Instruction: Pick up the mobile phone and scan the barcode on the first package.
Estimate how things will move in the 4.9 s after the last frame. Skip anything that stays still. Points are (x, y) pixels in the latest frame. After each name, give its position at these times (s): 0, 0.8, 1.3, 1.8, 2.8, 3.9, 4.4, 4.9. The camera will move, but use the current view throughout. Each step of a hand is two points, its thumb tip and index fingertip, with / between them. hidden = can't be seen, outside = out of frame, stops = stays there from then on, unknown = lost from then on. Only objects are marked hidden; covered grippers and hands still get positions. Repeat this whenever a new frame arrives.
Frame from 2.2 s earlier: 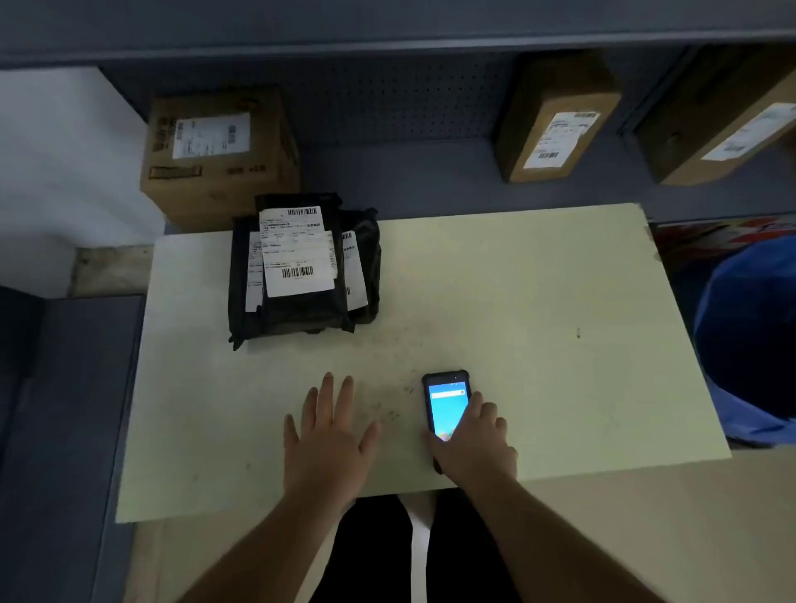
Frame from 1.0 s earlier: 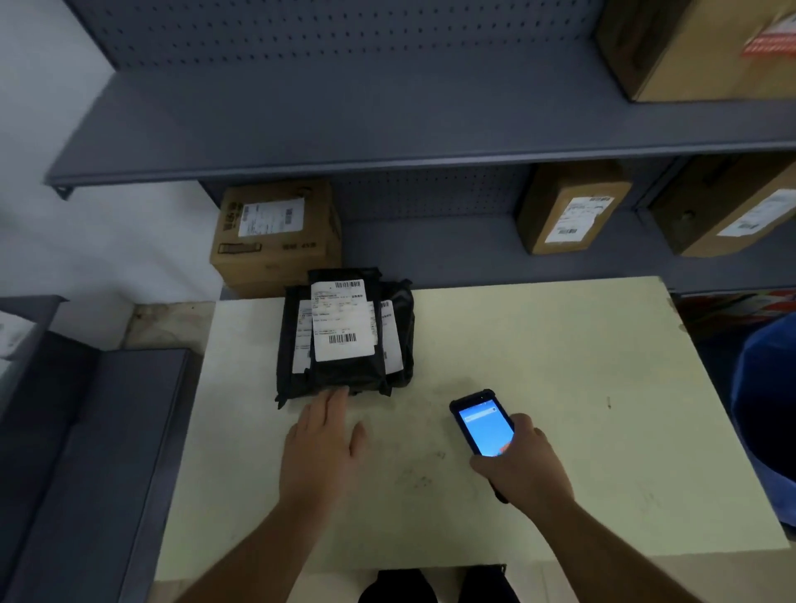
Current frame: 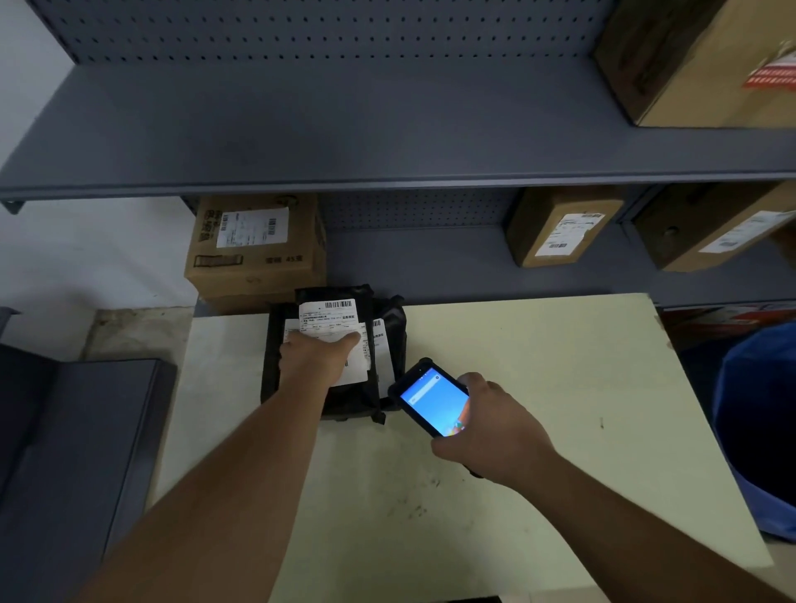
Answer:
black mobile phone: (444, 409) (471, 412) (496, 416) (505, 426) (503, 450) (585, 431) (621, 419) (634, 404)
black package with white label: (337, 351) (345, 350) (361, 348) (377, 350) (379, 332) (460, 363) (507, 362) (537, 352)
left hand: (358, 334)/(303, 335) (371, 345)/(314, 332) (359, 332)/(341, 335) (374, 344)/(365, 329) (383, 335)/(359, 309) (463, 351)/(455, 344) (511, 352)/(506, 355) (544, 345)/(537, 350)
right hand: (438, 441)/(456, 385) (466, 444)/(483, 387) (491, 447)/(505, 391) (508, 465)/(522, 423) (496, 490)/(518, 443) (579, 468)/(595, 425) (620, 448)/(633, 417) (636, 426)/(638, 394)

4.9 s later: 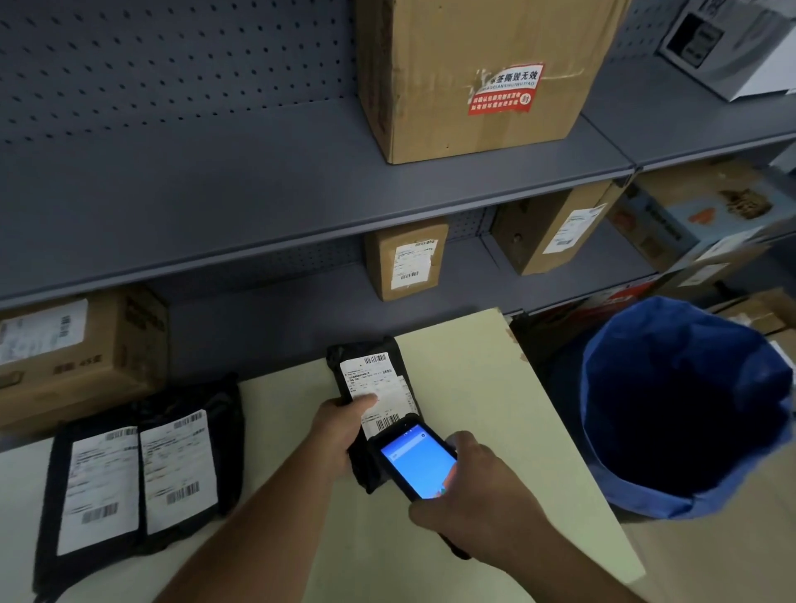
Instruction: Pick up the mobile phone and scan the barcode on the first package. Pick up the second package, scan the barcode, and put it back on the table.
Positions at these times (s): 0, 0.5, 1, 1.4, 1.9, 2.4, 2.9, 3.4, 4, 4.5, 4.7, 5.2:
black mobile phone: (427, 472) (440, 466) (389, 479) (300, 512) (187, 561) (127, 574) (137, 567) (152, 564) (147, 580) (151, 602) (149, 602) outside
black package with white label: (379, 405) (403, 395) stops
black package with white label: (93, 497) (93, 497) (93, 497) (93, 497) (93, 497) (97, 493) (108, 489) (105, 488) (75, 509) (51, 489) (48, 479) (24, 477)
left hand: (377, 400)/(376, 405) (395, 385)/(397, 393) (352, 389)/(316, 381) (257, 428)/(230, 406) (96, 496)/(70, 481) (87, 495)/(40, 524) (135, 479)/(72, 501) (137, 481)/(62, 493) (74, 518)/(62, 521) (53, 499)/(24, 488) (49, 494)/(10, 483) (22, 494)/outside
right hand: (420, 505)/(437, 455) (434, 501)/(451, 443) (380, 520)/(405, 470) (289, 558)/(321, 491) outside/(211, 527) outside/(160, 533) outside/(164, 537) outside/(177, 542) outside/(171, 554) outside/(180, 589) outside/(181, 586) outside/(162, 591)

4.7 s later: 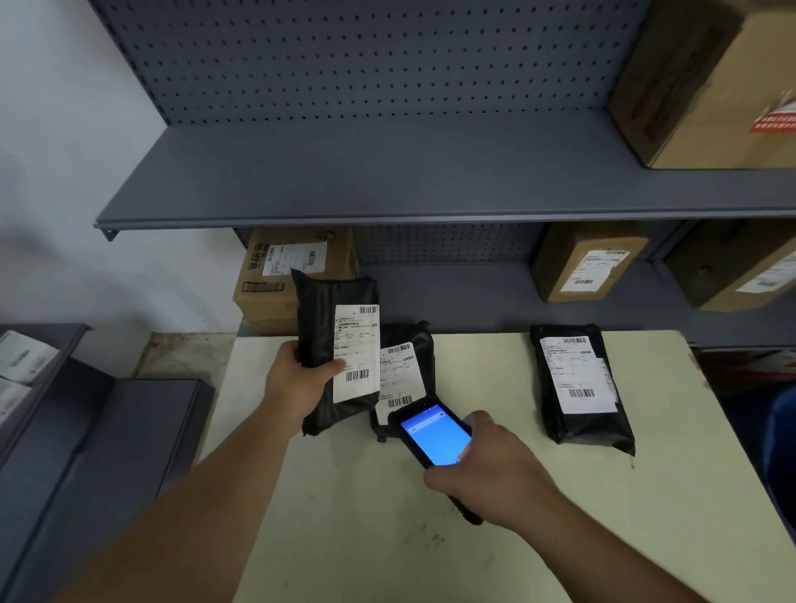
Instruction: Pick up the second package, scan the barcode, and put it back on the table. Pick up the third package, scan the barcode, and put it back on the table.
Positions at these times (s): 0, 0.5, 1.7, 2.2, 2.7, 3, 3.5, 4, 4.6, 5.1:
black mobile phone: (443, 446) (440, 445) (516, 440) (583, 437) (615, 434) (626, 431) (619, 432) (586, 428) (509, 418) (490, 421)
black package with white label: (341, 352) (342, 342) (414, 349) (489, 373) (512, 387) (518, 385) (526, 383) (518, 381) stops
left hand: (343, 361)/(312, 348) (343, 352)/(313, 338) (421, 354)/(390, 341) (495, 374)/(475, 370) (513, 386)/(500, 390) (519, 380)/(504, 384) (520, 380)/(510, 384) (494, 368)/(469, 353) (394, 367)/(364, 359) (416, 369)/(371, 387)
right hand: (432, 476)/(458, 446) (428, 473)/(458, 440) (505, 470)/(528, 438) (576, 463)/(602, 440) (612, 457)/(627, 435) (622, 454)/(641, 435) (616, 455)/(629, 422) (581, 453)/(602, 432) (502, 442)/(522, 417) (483, 445)/(500, 416)

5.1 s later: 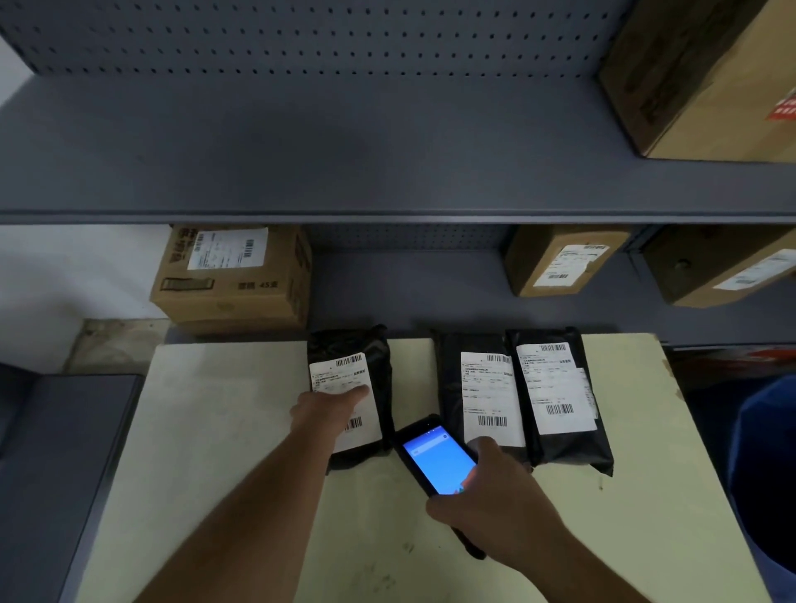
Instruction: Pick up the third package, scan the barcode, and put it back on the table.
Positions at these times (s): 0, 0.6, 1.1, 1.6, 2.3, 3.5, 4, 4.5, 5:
black mobile phone: (445, 471) (459, 469) (462, 471) (472, 480) (436, 533) (435, 545) (537, 533) (617, 512) (645, 504)
black package with white label: (351, 398) (363, 390) (377, 393) (351, 388) (327, 375) (327, 379) (441, 389) (515, 391) (529, 387)
left hand: (368, 385)/(319, 403) (380, 390)/(326, 390) (368, 385)/(356, 392) (341, 382)/(327, 376) (314, 373)/(294, 364) (314, 377)/(302, 365) (428, 383)/(418, 379) (509, 387)/(499, 385) (519, 374)/(513, 377)
right hand: (435, 507)/(458, 462) (449, 503)/(471, 468) (451, 509)/(477, 475) (461, 519)/(492, 485) (420, 580)/(459, 507) (420, 595)/(458, 531) (529, 581)/(553, 526) (614, 553)/(633, 510) (645, 540)/(660, 503)

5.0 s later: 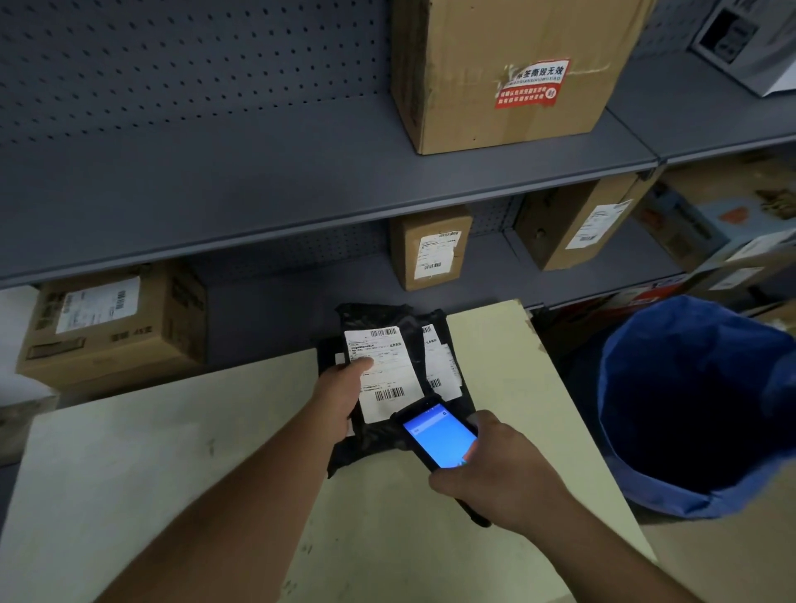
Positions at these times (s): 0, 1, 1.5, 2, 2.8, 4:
black mobile phone: (445, 448) (390, 478) (325, 506) (308, 533) (347, 585) (354, 580)
left hand: (371, 362)/(372, 366) (330, 390)/(326, 394) (265, 460)/(250, 440) (237, 524)/(223, 494) (255, 568)/(241, 531) (249, 593)/(237, 553)
right hand: (439, 478)/(462, 444) (382, 513)/(411, 480) (309, 539)/(345, 506) (278, 567)/(325, 526) outside/(369, 570) (325, 600)/(379, 557)

